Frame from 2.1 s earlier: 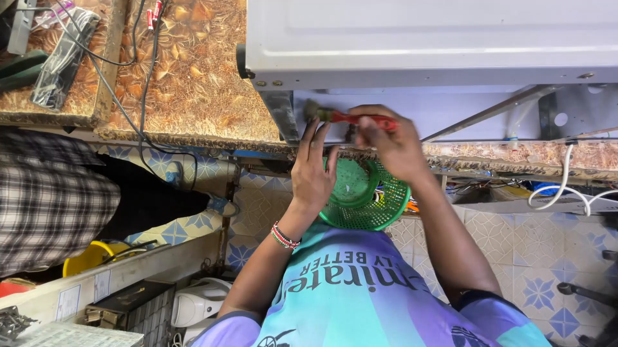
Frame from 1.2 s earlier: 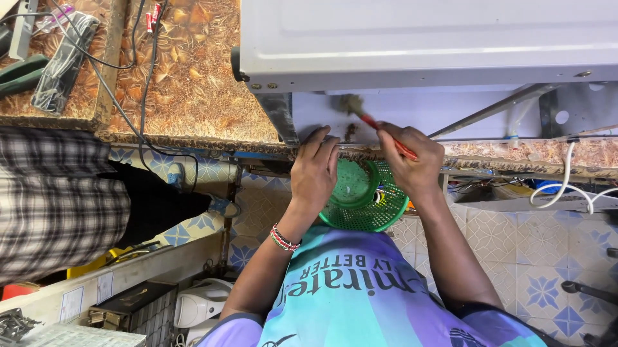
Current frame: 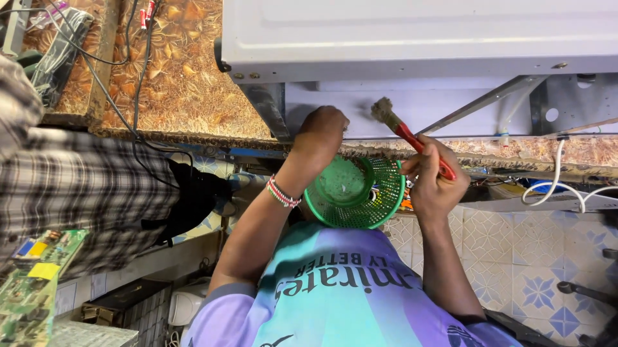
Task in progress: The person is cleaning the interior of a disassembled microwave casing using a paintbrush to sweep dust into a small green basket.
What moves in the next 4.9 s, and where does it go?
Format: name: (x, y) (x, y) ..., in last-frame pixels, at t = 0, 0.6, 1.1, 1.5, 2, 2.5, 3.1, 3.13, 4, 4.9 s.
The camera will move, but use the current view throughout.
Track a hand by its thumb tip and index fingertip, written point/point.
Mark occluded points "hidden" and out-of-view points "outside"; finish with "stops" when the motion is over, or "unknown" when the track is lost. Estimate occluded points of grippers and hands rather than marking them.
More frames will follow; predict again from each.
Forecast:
red-handled paintbrush: (411, 139) (422, 145) (425, 146) (428, 150) (431, 158) (432, 158) (405, 148) (405, 147) (387, 132) (389, 131)
left hand: (332, 133)/(340, 131) (344, 124)/(338, 135) (343, 120)/(339, 136) (344, 118)/(344, 123) (329, 185)/(348, 181) (350, 176)/(352, 170) (351, 170)/(364, 164) (345, 164)/(357, 157) (320, 147)/(314, 126) (333, 132)/(336, 129)
right hand: (429, 147)/(420, 136) (447, 148)/(431, 140) (452, 149)/(434, 143) (457, 153)/(438, 147) (461, 162)/(442, 159) (462, 164)/(443, 161) (417, 157)/(412, 147) (416, 156)/(411, 147) (408, 132)/(396, 130) (406, 139)/(398, 129)

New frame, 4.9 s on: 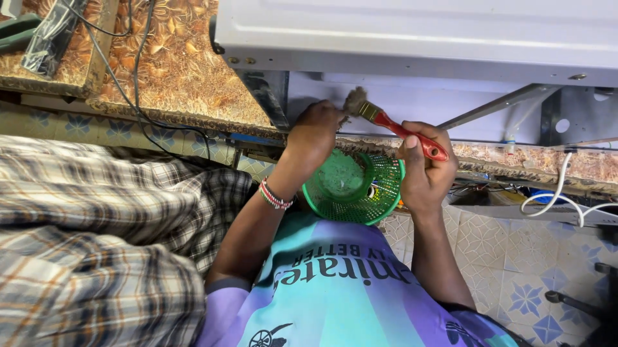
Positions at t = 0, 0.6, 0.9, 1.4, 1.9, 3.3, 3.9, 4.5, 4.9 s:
red-handled paintbrush: (395, 128) (427, 139) (427, 139) (424, 141) (436, 144) (397, 135) (319, 111) (331, 120) (321, 101)
left hand: (337, 124)/(341, 121) (338, 119)/(342, 128) (339, 118)/(343, 127) (346, 118)/(346, 125) (343, 134)/(348, 122) (346, 163)/(333, 161) (345, 187)/(340, 171) (331, 178)/(320, 152) (335, 181)/(320, 155)
right hand: (412, 138)/(405, 127) (449, 151)/(441, 140) (450, 149)/(442, 139) (445, 150)/(438, 139) (457, 156)/(449, 144) (416, 136)/(406, 132) (330, 120)/(325, 108) (342, 117)/(333, 118) (318, 110)/(325, 96)

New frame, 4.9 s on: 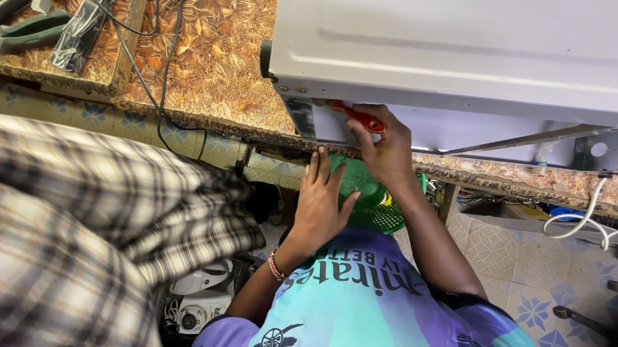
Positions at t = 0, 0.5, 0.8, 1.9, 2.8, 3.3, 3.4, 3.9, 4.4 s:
red-handled paintbrush: (351, 114) (375, 119) (359, 132) (379, 205) (374, 198) (372, 198) (374, 197) (373, 204) (372, 197)
left hand: (359, 194)/(344, 166) (361, 193)/(347, 166) (361, 194)/(347, 170) (356, 165)/(364, 171) (336, 199)/(339, 204) (328, 196)/(330, 193) (332, 194)/(332, 190) (357, 177)/(357, 187) (350, 173)/(358, 171)
right hand: (348, 123)/(356, 109) (381, 121)/(381, 120) (365, 136)/(366, 129) (391, 216)/(384, 206) (381, 211)/(382, 197) (380, 212)/(380, 198) (381, 212)/(382, 197) (377, 214)/(378, 202) (404, 201)/(390, 198)

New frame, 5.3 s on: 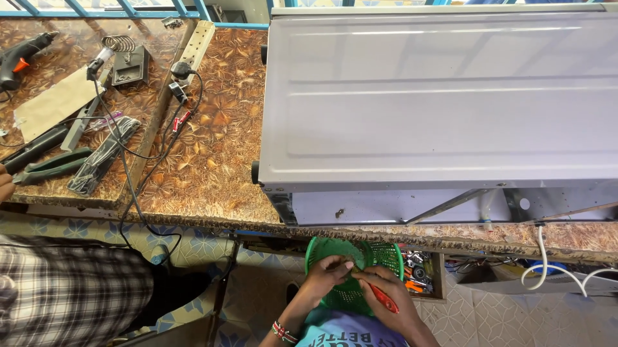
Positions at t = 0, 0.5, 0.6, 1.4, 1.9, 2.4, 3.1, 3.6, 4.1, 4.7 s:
red-handled paintbrush: (373, 288) (370, 289) (371, 291) (379, 281) (377, 289) (382, 283) (466, 272) (447, 215) (449, 206) (421, 206)
left hand: (352, 263)/(352, 261) (351, 264)/(352, 266) (352, 267)/(359, 265) (338, 264)/(345, 262) (352, 264)/(352, 264) (339, 244)/(359, 250) (334, 259)/(344, 256) (314, 234)/(265, 210) (320, 234)/(286, 214) (313, 237)/(279, 215)
right hand: (363, 284)/(354, 274) (363, 289)/(357, 270) (365, 288)/(359, 268) (371, 279)/(364, 268) (368, 286)/(362, 271) (368, 279)/(366, 274) (489, 290)/(460, 267) (438, 219)/(440, 223) (448, 217)/(446, 201) (439, 221)/(426, 209)

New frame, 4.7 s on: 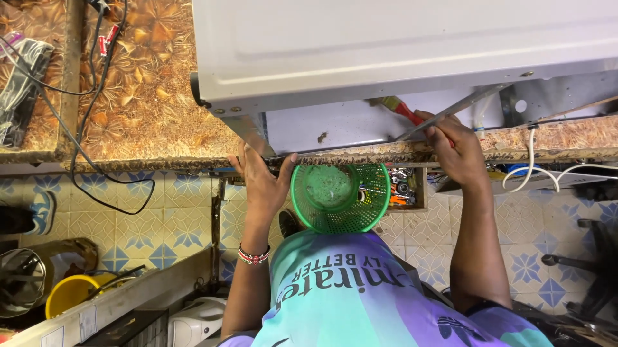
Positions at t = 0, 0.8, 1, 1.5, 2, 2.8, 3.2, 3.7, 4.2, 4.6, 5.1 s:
red-handled paintbrush: (412, 116) (484, 116) (464, 116) (477, 114) (459, 110) (417, 125) (460, 114) (427, 120) (509, 159) (384, 143) (362, 122)
right hand: (431, 130)/(417, 118) (523, 124)/(502, 121) (499, 112)/(476, 122) (515, 101)/(498, 109) (497, 90)/(483, 104) (454, 106)/(437, 120) (474, 115)/(465, 114) (458, 126)/(446, 119) (563, 165)/(544, 164) (379, 162)/(383, 149) (363, 144)/(365, 126)

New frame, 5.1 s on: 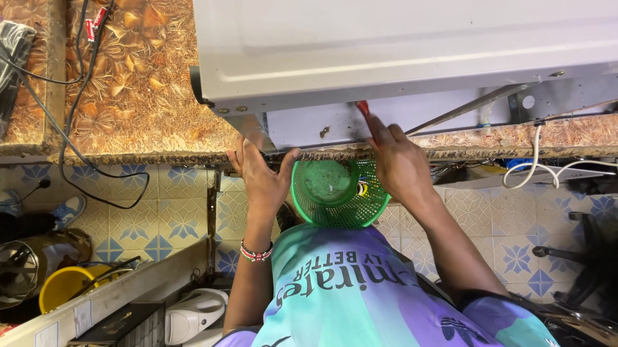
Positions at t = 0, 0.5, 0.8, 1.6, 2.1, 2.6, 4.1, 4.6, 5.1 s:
red-handled paintbrush: (368, 118) (353, 130) (359, 120) (318, 131) (306, 132) (316, 140) (393, 139) (402, 144) (396, 142)
left hand: (299, 154)/(260, 139) (296, 155)/(257, 134) (296, 152)/(257, 133) (295, 152)/(251, 127) (295, 152)/(252, 128) (294, 152)/(252, 129) (296, 157)/(260, 142) (294, 157)/(258, 139) (294, 156)/(257, 137)
right hand: (369, 141)/(371, 122) (368, 159)/(362, 139) (360, 142)/(361, 121) (326, 149)/(321, 136) (316, 140)/(307, 130) (335, 147)/(322, 139) (401, 157)/(396, 145) (411, 154)/(407, 146) (411, 146)/(405, 149)

